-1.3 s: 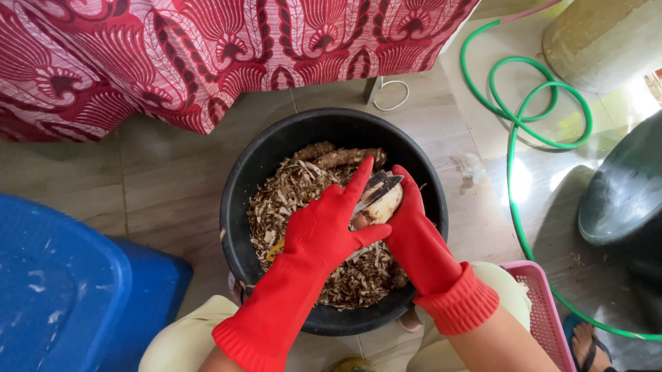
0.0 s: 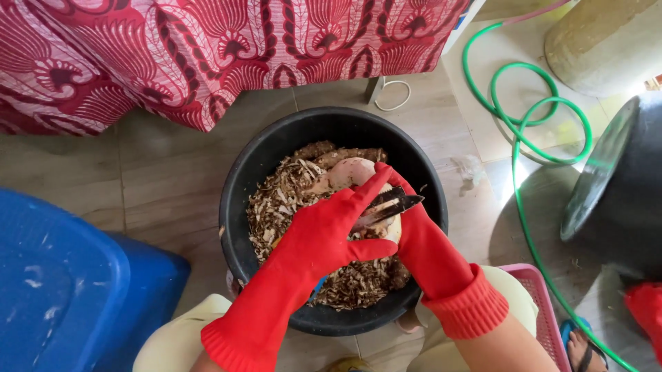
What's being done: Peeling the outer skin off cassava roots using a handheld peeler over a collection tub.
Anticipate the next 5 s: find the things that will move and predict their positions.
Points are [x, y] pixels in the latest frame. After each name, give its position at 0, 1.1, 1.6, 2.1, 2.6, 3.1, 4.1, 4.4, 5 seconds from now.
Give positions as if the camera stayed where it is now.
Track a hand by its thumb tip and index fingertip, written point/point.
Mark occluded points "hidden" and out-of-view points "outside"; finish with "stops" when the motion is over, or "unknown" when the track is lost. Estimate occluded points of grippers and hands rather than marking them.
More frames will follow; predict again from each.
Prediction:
long pale peeled cassava root: [360, 178] [366, 180] [383, 192] [387, 181] [383, 175] [385, 179] [390, 175] [389, 176] [395, 182]
yellow-handled peeler: [367, 217] [368, 227] [340, 197] [368, 210] [363, 205] [365, 209] [373, 196] [375, 202] [298, 234]
left hand: [393, 249]/[391, 167] [398, 235]/[389, 185] [348, 199]/[351, 166] [385, 220]/[368, 166] [382, 212]/[356, 160] [388, 219]/[365, 159] [375, 210]/[381, 157] [389, 213]/[371, 151] [315, 183]/[300, 171]
right hand: [393, 168]/[385, 160] [371, 186]/[373, 193] [376, 192]/[391, 186] [377, 199]/[404, 177] [376, 200]/[407, 159] [370, 159]/[386, 149] [406, 163]/[375, 172] [410, 169]/[378, 174] [427, 164]/[398, 170]

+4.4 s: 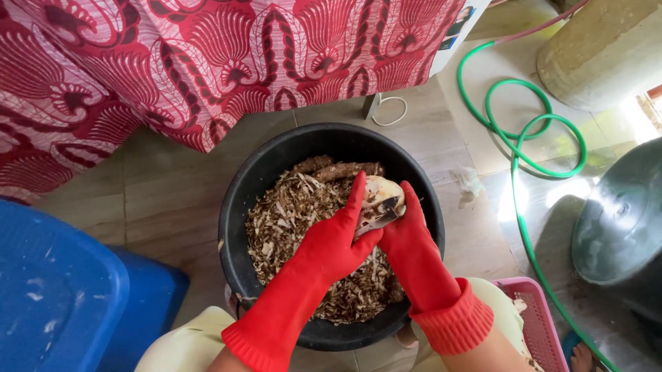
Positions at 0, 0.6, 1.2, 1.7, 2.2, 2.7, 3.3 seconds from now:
long pale peeled cassava root: [383, 193] [388, 199] [399, 203] [379, 255] [372, 247] [380, 243] [378, 238]
yellow-handled peeler: [367, 221] [294, 250] [280, 245] [311, 246] [316, 245] [295, 273] [302, 238]
left hand: [381, 232]/[363, 172] [311, 202]/[297, 189] [276, 200]/[296, 182] [327, 259]/[331, 209] [328, 256]/[326, 214] [314, 220]/[323, 213] [322, 230]/[322, 199]
right hand: [403, 187]/[372, 191] [419, 182]/[392, 187] [449, 208]/[381, 212] [382, 295]/[360, 260] [367, 291]/[370, 226] [373, 272]/[379, 216] [367, 270]/[380, 214]

